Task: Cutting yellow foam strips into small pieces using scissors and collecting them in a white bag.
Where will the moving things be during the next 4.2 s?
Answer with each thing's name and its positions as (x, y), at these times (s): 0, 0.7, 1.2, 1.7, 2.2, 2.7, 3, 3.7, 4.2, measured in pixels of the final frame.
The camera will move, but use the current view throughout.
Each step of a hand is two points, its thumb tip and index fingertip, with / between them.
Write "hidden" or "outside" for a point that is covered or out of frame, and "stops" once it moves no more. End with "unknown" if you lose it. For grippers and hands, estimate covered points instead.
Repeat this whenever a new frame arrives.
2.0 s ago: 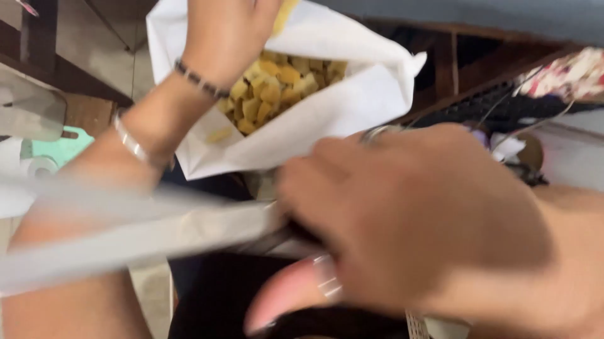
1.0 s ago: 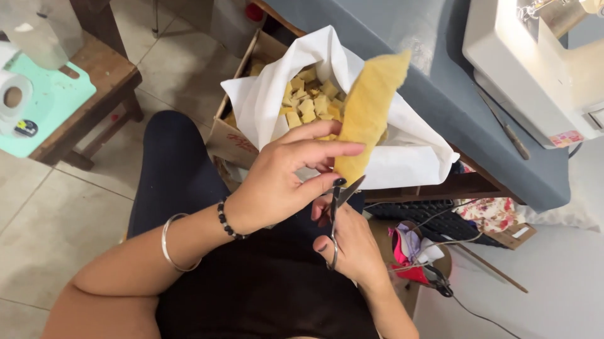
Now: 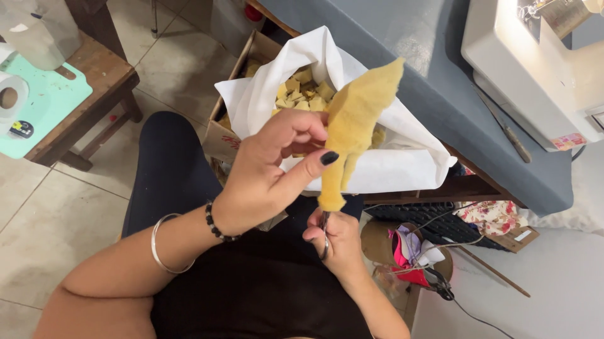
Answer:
metal scissors: (325, 218) (345, 204) (325, 249) (339, 197) (342, 175) (398, 230) (369, 210) (355, 174) (360, 173)
yellow foam strip: (354, 127) (355, 172) (338, 166) (340, 201) (337, 207) (315, 156) (341, 134) (331, 135) (313, 133)
left hand: (328, 156)/(329, 142) (336, 190)/(341, 184) (333, 174)/(319, 162) (331, 190)/(331, 185) (356, 223)/(364, 199) (331, 185)/(340, 158) (294, 124)/(309, 128) (317, 160)/(324, 123) (301, 152)/(309, 128)
right hand: (308, 234)/(314, 232) (323, 249)/(315, 227) (310, 235)/(312, 229) (327, 249)/(313, 235) (335, 261)/(318, 261) (405, 284)/(368, 274) (371, 250)/(354, 241) (354, 189)/(363, 225) (365, 189)/(370, 226)

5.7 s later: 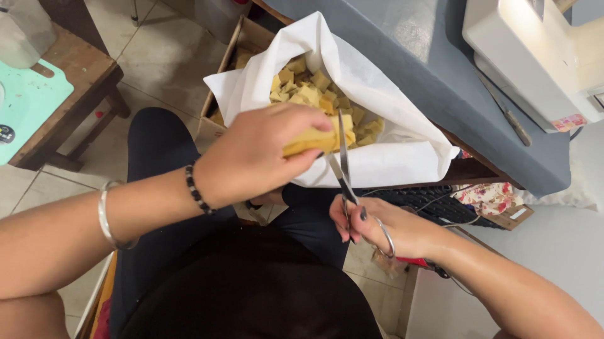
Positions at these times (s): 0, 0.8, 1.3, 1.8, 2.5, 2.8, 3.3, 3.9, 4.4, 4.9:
metal scissors: (347, 188) (353, 188) (346, 175) (343, 189) (343, 173) (340, 188) (338, 171) (491, 195) (469, 216) (461, 204)
yellow foam strip: (316, 137) (302, 114) (314, 134) (307, 114) (308, 124) (322, 128) (319, 127) hidden hidden hidden
left hand: (315, 148)/(326, 128) (303, 128)/(309, 103) (312, 154)/(329, 128) (307, 131)/(308, 112) (305, 133)/(316, 117) (326, 139)/(325, 124) (323, 135)/(297, 110) (312, 127)/(330, 121) (357, 121)/(384, 127) (338, 80)/(346, 79)
right hand: (361, 207)/(352, 235) (366, 204)/(353, 234) (347, 192)/(358, 225) (357, 206)/(343, 238) (350, 191)/(355, 226) (352, 205)/(336, 234) (344, 192)/(358, 222) (500, 231)/(434, 206) (457, 214)/(436, 196) (444, 197)/(427, 192)

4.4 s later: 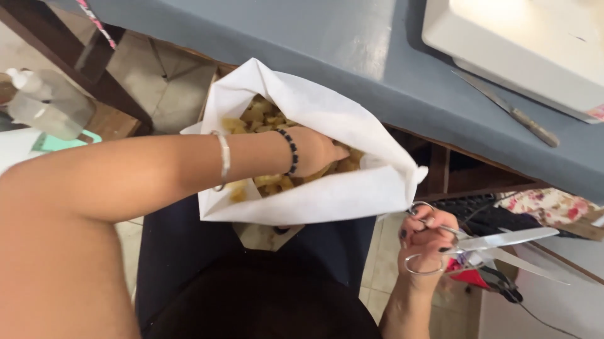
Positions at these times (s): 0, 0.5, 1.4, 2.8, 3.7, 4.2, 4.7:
metal scissors: (469, 247) (462, 231) (422, 238) (466, 229) (462, 234) (465, 238) (465, 233)
white bag of foam pieces: (302, 153) (302, 153) (302, 153) (335, 143) (326, 146) (332, 148) (330, 141)
left hand: (316, 155)/(354, 154) (254, 131)/(264, 127) (173, 176)/(178, 176) (242, 156)/(233, 116) (217, 152)/(207, 164) (230, 162)/(215, 168) (226, 111)/(238, 94)
right hand: (450, 246)/(430, 223) (439, 224)/(424, 217) (395, 223)/(392, 222) (427, 199)/(431, 211) (414, 202)/(421, 210) (418, 204)/(426, 212) (420, 204)/(430, 210)

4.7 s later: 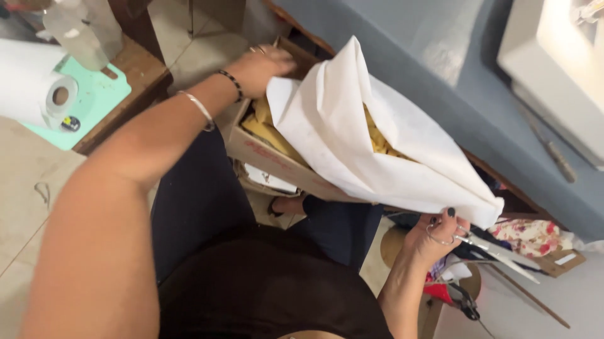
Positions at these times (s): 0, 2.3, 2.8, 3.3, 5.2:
metal scissors: (483, 245) (378, 165) (482, 84) hidden hidden
white bag of foam pieces: (373, 137) (326, 186) (358, 159) hidden (359, 157)
large yellow foam sheet: hidden hidden (144, 76) (431, 114) (575, 247)
right hand: (446, 212)/(453, 219) (359, 207)/(384, 177) (483, 99)/(471, 87) unknown

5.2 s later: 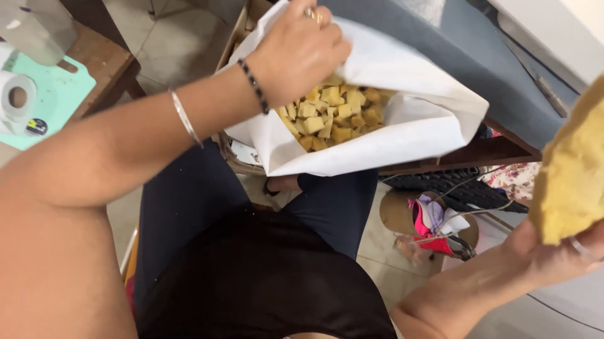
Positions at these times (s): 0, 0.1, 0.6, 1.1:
metal scissors: hidden (597, 273) (570, 262) (588, 253)
white bag of foam pieces: (349, 105) (344, 109) (341, 83) (341, 108)
large yellow foam sheet: (578, 169) (569, 181) (547, 172) (546, 160)
left hand: (324, 46)/(317, 63) (325, 50)/(318, 65) (337, 45)/(324, 47) (359, 59)/(341, 45)
right hand: outside (593, 236)/outside (557, 228)/(578, 187) (574, 221)/(593, 179)

